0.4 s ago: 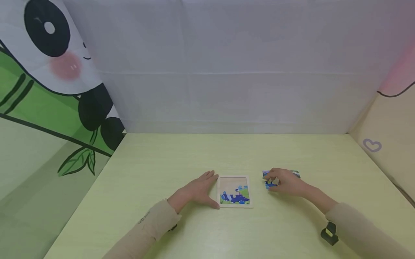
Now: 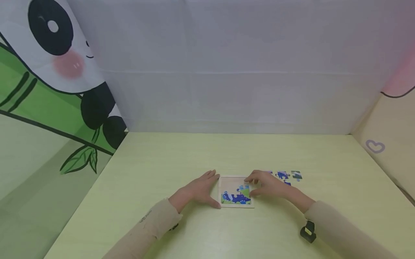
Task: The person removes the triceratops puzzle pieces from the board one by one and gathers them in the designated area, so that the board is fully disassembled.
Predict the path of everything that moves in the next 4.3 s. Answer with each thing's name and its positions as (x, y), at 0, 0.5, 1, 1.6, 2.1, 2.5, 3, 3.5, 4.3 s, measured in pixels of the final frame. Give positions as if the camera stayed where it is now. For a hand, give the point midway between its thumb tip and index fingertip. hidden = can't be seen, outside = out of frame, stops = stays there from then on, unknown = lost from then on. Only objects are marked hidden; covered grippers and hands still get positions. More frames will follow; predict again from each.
green and light blue puzzle piece: (244, 189) (244, 190) (244, 189) (244, 189) (246, 187) (260, 183) (284, 183) (299, 185) (301, 187)
right hand: (241, 187) (236, 191) (236, 191) (237, 190) (239, 188) (254, 183) (278, 183) (294, 186) (295, 188)

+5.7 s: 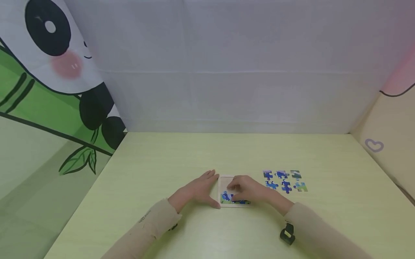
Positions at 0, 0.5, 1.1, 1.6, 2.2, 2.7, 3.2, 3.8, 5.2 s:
light blue and green corner puzzle piece: (225, 198) (225, 198) (225, 197) (226, 196) (236, 195) (263, 196) (275, 199) stops
right hand: (223, 193) (220, 197) (220, 195) (219, 192) (230, 189) (258, 190) (268, 194) (267, 193) (244, 189)

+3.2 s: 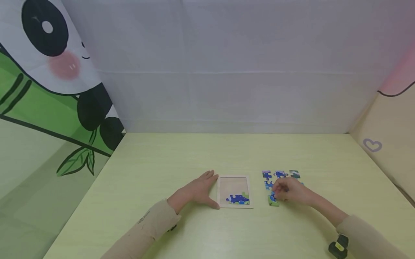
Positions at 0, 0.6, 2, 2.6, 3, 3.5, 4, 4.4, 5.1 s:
dark blue edge puzzle piece: (234, 199) (234, 199) (234, 199) (233, 199) (233, 199) (233, 199) (234, 199) (235, 197) (278, 194)
right hand: (267, 194) (266, 193) (243, 190) (227, 196) (227, 198) (227, 198) (227, 196) (229, 192) (271, 190)

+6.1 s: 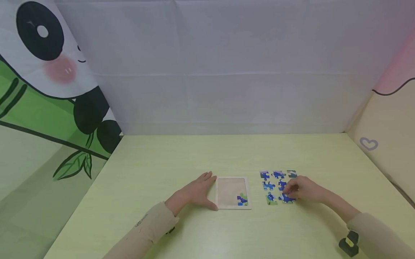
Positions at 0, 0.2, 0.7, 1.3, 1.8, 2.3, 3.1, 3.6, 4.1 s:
dark blue and green corner puzzle piece: (243, 201) (243, 201) (243, 201) (243, 201) (242, 200) (241, 198) (250, 194) (283, 191) hidden
right hand: (279, 194) (279, 192) (264, 189) (239, 194) (236, 198) (235, 196) (246, 188) (276, 187) unknown

